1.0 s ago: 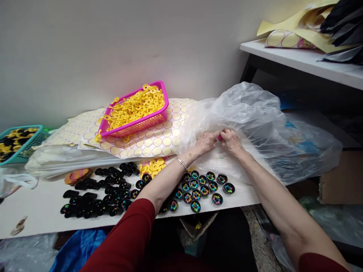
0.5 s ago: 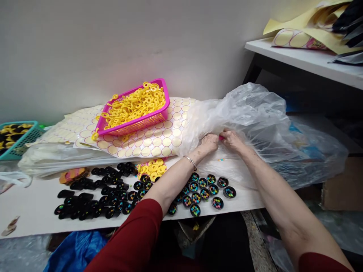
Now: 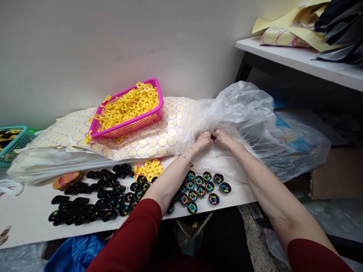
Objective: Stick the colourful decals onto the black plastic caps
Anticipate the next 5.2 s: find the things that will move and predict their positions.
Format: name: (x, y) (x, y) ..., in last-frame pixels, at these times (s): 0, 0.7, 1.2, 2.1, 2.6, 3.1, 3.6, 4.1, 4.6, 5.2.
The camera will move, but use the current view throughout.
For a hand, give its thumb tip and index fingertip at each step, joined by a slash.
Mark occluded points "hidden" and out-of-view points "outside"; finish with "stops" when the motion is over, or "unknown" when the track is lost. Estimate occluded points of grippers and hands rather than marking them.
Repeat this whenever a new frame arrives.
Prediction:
small pink plastic cup: (213, 137) (217, 136) (215, 137) (217, 141) (215, 142) (213, 144) (213, 141) (211, 162) (206, 203) (183, 223)
left hand: (209, 141)/(212, 140) (207, 140)/(211, 138) (217, 137)/(216, 137) (218, 141)/(216, 141) (213, 144)/(215, 143) (211, 146)/(214, 147) (212, 144)/(215, 145) (208, 160)/(222, 162) (121, 182)/(121, 178) (122, 185)/(123, 176)
right hand: (214, 139)/(211, 141) (212, 139)/(216, 137) (216, 138)/(217, 137) (224, 130)/(215, 129) (222, 134)/(221, 134) (219, 145)/(217, 145) (215, 141)/(214, 141) unknown

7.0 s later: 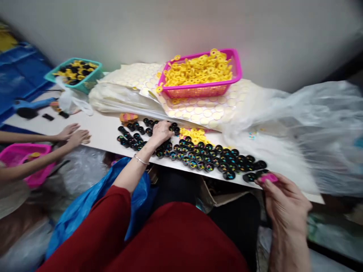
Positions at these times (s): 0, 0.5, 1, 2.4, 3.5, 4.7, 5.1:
small pink plastic cup: (269, 178) (297, 165) (300, 168) (264, 137) (273, 137) (274, 143) (270, 153)
left hand: (171, 133)/(172, 131) (204, 130)/(206, 134) (233, 133)/(234, 136) (255, 136)/(257, 138) (252, 132)/(258, 133) unknown
right hand: (265, 179)/(273, 175) (292, 162)/(294, 163) (296, 166)/(295, 166) (263, 137)/(260, 139) (269, 139)/(270, 139) (269, 144)/(272, 144) (267, 152)/(263, 152)

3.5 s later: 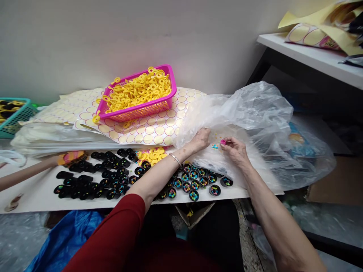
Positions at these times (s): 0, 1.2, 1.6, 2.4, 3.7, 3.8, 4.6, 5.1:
small pink plastic cup: (223, 141) (226, 147) (227, 156) (224, 152) (213, 200) (203, 204) (153, 196) (157, 201)
black plastic cap: hidden hidden hidden hidden hidden hidden (147, 191) (157, 196)
right hand: (220, 144)/(222, 143) (221, 150)/(225, 148) (225, 156)/(222, 156) (222, 153)/(219, 153) (205, 206)/(216, 194) (194, 211)/(206, 197) (151, 200)/(149, 197) (163, 198)/(155, 198)

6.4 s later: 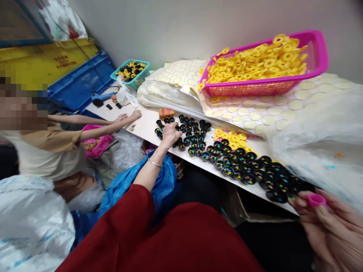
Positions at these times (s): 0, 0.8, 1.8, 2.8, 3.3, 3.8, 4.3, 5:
small pink plastic cup: (316, 200) outside outside (341, 155) outside outside outside outside
large clear plastic bag: (323, 140) outside outside outside outside outside stops
left hand: (177, 132)/(178, 128) (271, 140)/(265, 137) (336, 148)/(346, 153) (327, 151)/(325, 152) (356, 144)/outside (329, 151)/(337, 154) (326, 160)/(327, 164) (317, 158)/(320, 162)
right hand: (303, 195)/(311, 192) outside (360, 154)/(350, 152) (334, 153)/(324, 153) (352, 152)/(354, 153) outside/(361, 166) (357, 170)/(343, 168) (356, 173)/(348, 169)

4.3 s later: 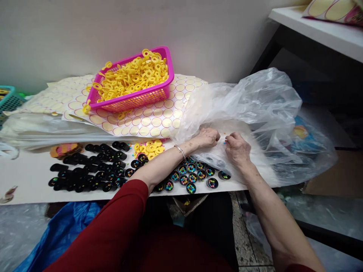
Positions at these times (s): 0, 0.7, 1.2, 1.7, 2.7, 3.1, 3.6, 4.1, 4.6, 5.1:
small pink plastic cup: (233, 138) (232, 140) (230, 140) (228, 128) (207, 136) stops
left hand: (213, 141)/(216, 143) (208, 143)/(211, 144) (224, 141)/(226, 140) unknown
right hand: (227, 141)/(223, 142) (229, 142)/(226, 141) (230, 142)/(226, 143) (226, 131)/(228, 130) (221, 132)/(220, 133) (208, 134)/(208, 136) (224, 133)/(224, 133) (225, 139)/(224, 141) (215, 138)/(212, 140) (212, 135)/(208, 135)

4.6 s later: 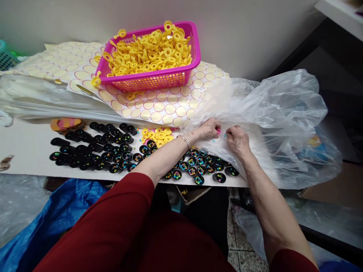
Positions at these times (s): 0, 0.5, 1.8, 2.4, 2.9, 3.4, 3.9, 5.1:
small pink plastic cup: (218, 131) (219, 130) hidden (219, 130) (218, 131) (218, 130) (218, 130) (238, 102)
large clear plastic bag: (273, 125) (273, 125) (273, 125) (273, 125) (273, 125) (273, 125) (273, 125) (285, 122)
right hand: (226, 134)/(222, 135) (224, 130)/(220, 130) (221, 130)/(220, 131) (215, 141)/(213, 143) (213, 142)/(212, 145) (219, 137)/(215, 138) (225, 137)/(225, 134) (276, 109)/(287, 98)

